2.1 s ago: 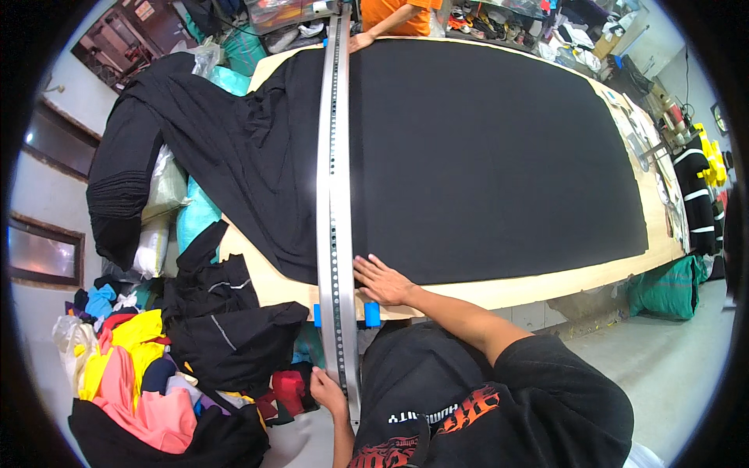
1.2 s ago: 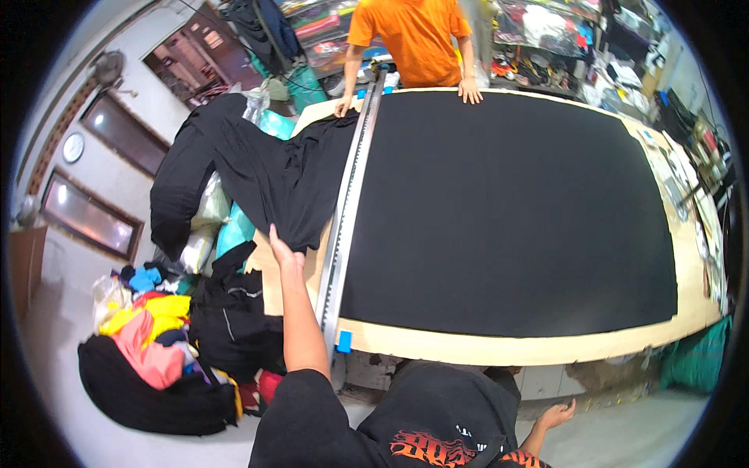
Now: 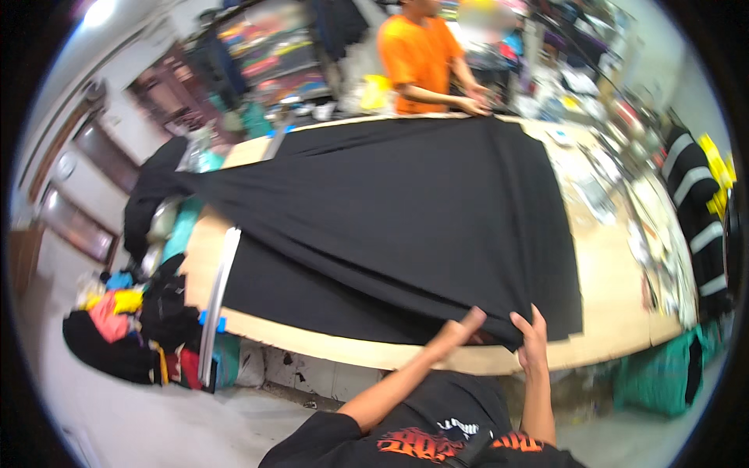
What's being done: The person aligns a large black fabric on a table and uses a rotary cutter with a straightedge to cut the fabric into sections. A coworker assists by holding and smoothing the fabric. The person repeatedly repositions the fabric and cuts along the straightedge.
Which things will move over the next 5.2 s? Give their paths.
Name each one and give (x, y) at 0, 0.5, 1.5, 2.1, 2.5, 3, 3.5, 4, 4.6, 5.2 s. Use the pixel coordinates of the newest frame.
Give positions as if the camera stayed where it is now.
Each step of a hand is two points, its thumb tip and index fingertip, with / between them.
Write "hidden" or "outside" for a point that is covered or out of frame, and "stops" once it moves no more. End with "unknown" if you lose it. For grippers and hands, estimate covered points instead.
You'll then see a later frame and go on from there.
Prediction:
large black fabric: (392, 216) (456, 216) (481, 222) (474, 208) (470, 215) (473, 235) (454, 233) (448, 241) (453, 243) (455, 246)
left hand: (476, 309)/(479, 321) (324, 256)/(336, 259) (352, 289)/(366, 291) (305, 266)/(317, 272) (328, 273)/(336, 292) (339, 319)/(350, 330) (334, 306)/(335, 308) (332, 324)/(337, 325) (331, 326)/(340, 332) (331, 328)/(333, 334)
right hand: (513, 314)/(516, 301) (522, 337)/(533, 339) (575, 293)/(573, 295) (566, 293)/(566, 288) (550, 310)/(553, 310) (579, 325)/(578, 327) (570, 323)/(570, 327) (573, 322)/(572, 329) (570, 328)/(572, 332) (572, 329)/(575, 327)

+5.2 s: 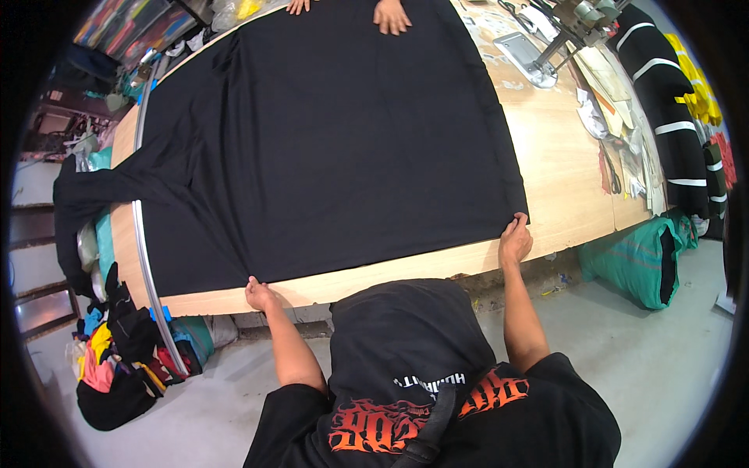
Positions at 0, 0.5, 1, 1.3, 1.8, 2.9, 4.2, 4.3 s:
large black fabric: (339, 146) (352, 142) (318, 140) (318, 140) (241, 157) (221, 148) (211, 191) (214, 191)
left hand: (247, 277)/(253, 281) (353, 229)/(339, 209) (346, 239)/(334, 219) (269, 264)/(263, 255) (246, 244)/(243, 244) (110, 187)/(116, 186) (146, 287)/(147, 291) (146, 285)/(147, 289)
right hand: (515, 219)/(519, 215) (407, 223)/(407, 198) (511, 214)/(524, 207) (425, 233)/(427, 211) (255, 275)/(253, 246) (275, 280)/(261, 253) (278, 288)/(264, 262) (278, 286)/(264, 260)

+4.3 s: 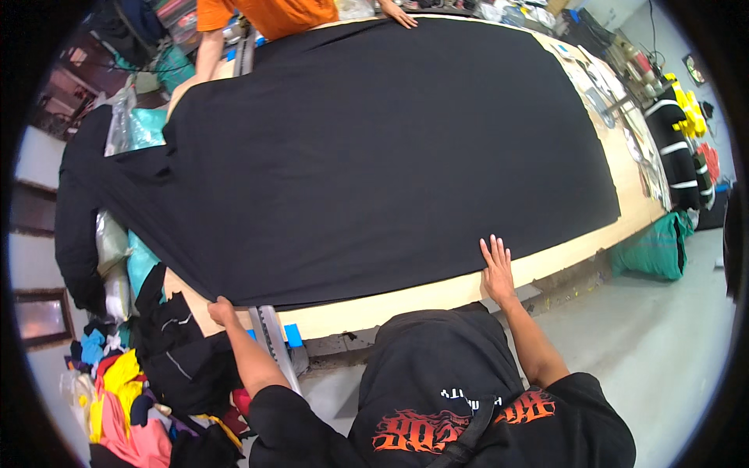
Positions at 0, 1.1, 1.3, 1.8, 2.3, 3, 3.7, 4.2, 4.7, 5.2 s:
large black fabric: (369, 170) (373, 159) (373, 156) (362, 167) (364, 170) (376, 165) (400, 150) (400, 150) (400, 150) (434, 147)
left hand: (218, 295)/(215, 301) (211, 292)/(209, 298) (227, 287)/(226, 294) (201, 310)/(197, 313) (212, 306)/(212, 313) (215, 306)/(213, 312) (246, 271)/(231, 270) (419, 257)/(411, 230) (462, 272)/(464, 245) (463, 254)/(458, 246)
right hand: (490, 268)/(484, 239) (492, 266)/(484, 236) (493, 266)/(484, 236) (495, 264)/(484, 235) (497, 263)/(485, 235) (489, 255)/(482, 229) (478, 242)/(493, 228) (480, 195)/(496, 179) (527, 257)/(542, 249) (506, 236)/(504, 245)

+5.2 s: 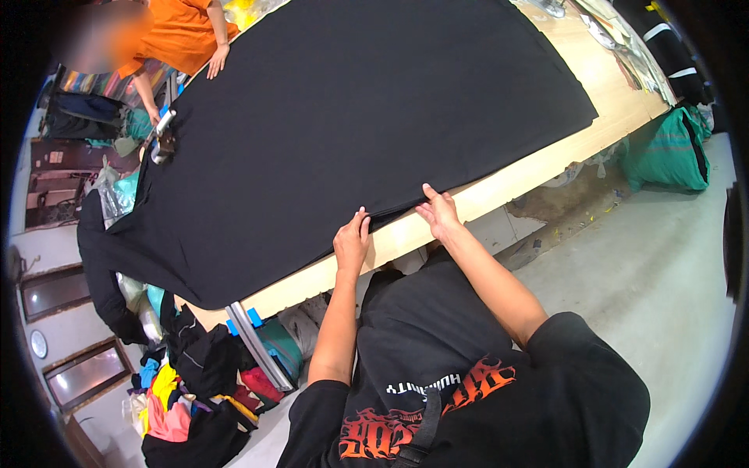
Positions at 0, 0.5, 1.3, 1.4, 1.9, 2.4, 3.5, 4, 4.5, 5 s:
large black fabric: (345, 117) (337, 122) (295, 143) (293, 142) (223, 183) (223, 183) (223, 183) (138, 242) (211, 84) (344, 72)
long metal straightedge rail: (252, 339) (252, 339) (252, 339) (252, 339) (252, 339) (248, 330) (249, 116) stops
rotary cutter with white handle: (163, 140) (163, 140) (228, 336) (222, 326) (156, 178) hidden hidden (167, 70) stops
left hand: (368, 220)/(364, 213) (278, 262)/(280, 256) (239, 368)/(256, 364) (230, 356)/(246, 351) (167, 200)/(173, 188) (245, 338)/(243, 333) (225, 320)/(227, 323) (176, 288)/(189, 283) (264, 223)/(276, 228) (503, 125)/(492, 127)
right hand: (425, 185)/(442, 193) (429, 188)/(442, 192) (433, 188)/(437, 196) (436, 189)/(443, 199) (396, 195)/(404, 187) (275, 260)/(263, 242) (271, 283)/(258, 269) (335, 199)/(335, 177) (462, 164)/(467, 141) (513, 110)/(506, 109)

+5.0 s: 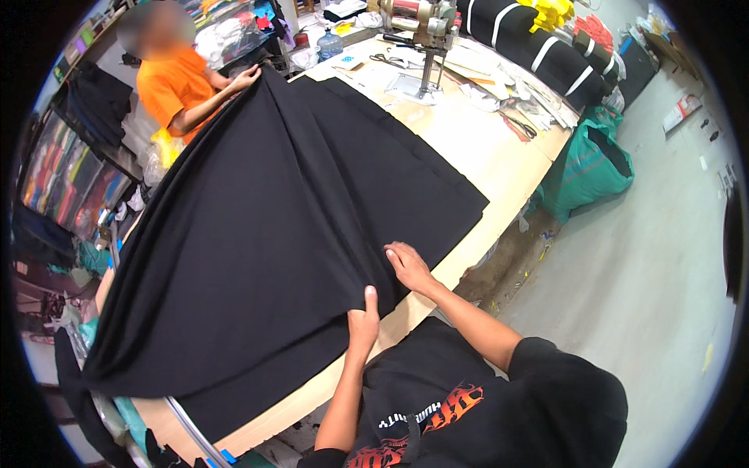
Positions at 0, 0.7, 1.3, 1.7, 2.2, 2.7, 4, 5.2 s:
large black fabric: (240, 246) (253, 235) (277, 209) (269, 183) (275, 211) (301, 195) (307, 224) (307, 233)
left hand: (368, 288)/(366, 284) (421, 276)/(417, 292) (432, 224)/(447, 224) (262, 225)/(266, 222) (241, 347)/(246, 342) (216, 336)/(224, 335) (275, 373)/(286, 373) (287, 384)/(294, 383)
right hand: (388, 251)/(386, 246) (435, 194)/(438, 181) (462, 175)/(452, 175) (487, 140)/(473, 137) (444, 205)/(446, 202) (454, 207)/(460, 210) (477, 204)/(480, 210) (478, 206)/(479, 202)

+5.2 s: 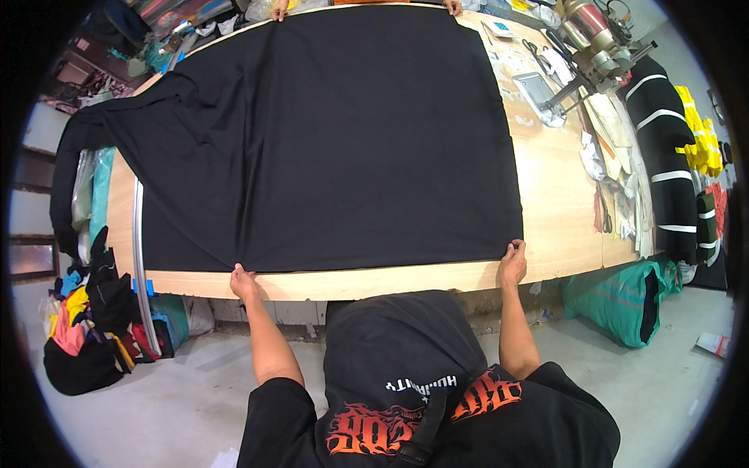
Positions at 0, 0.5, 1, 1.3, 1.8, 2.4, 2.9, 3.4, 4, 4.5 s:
large black fabric: (345, 146) (334, 148) (334, 148) (334, 148) (334, 148) (250, 153) (248, 150) (241, 144) (253, 163) (249, 165)
left hand: (235, 262)/(242, 265) (281, 242)/(270, 232) (337, 241)/(327, 221) (341, 241)/(330, 219) (211, 242)/(198, 240) (177, 202)/(176, 204) (154, 173)/(159, 180) (113, 180)/(122, 177) (125, 251)/(127, 257) (123, 254)/(127, 259)
right hand: (511, 245)/(515, 242) (489, 229)/(497, 217) (477, 221)/(487, 203) (498, 223)/(509, 211) (463, 249)/(480, 238) (256, 263)/(260, 236) (269, 272)/(266, 239) (272, 274)/(274, 241) (280, 274)/(273, 240) (280, 274)/(270, 240)

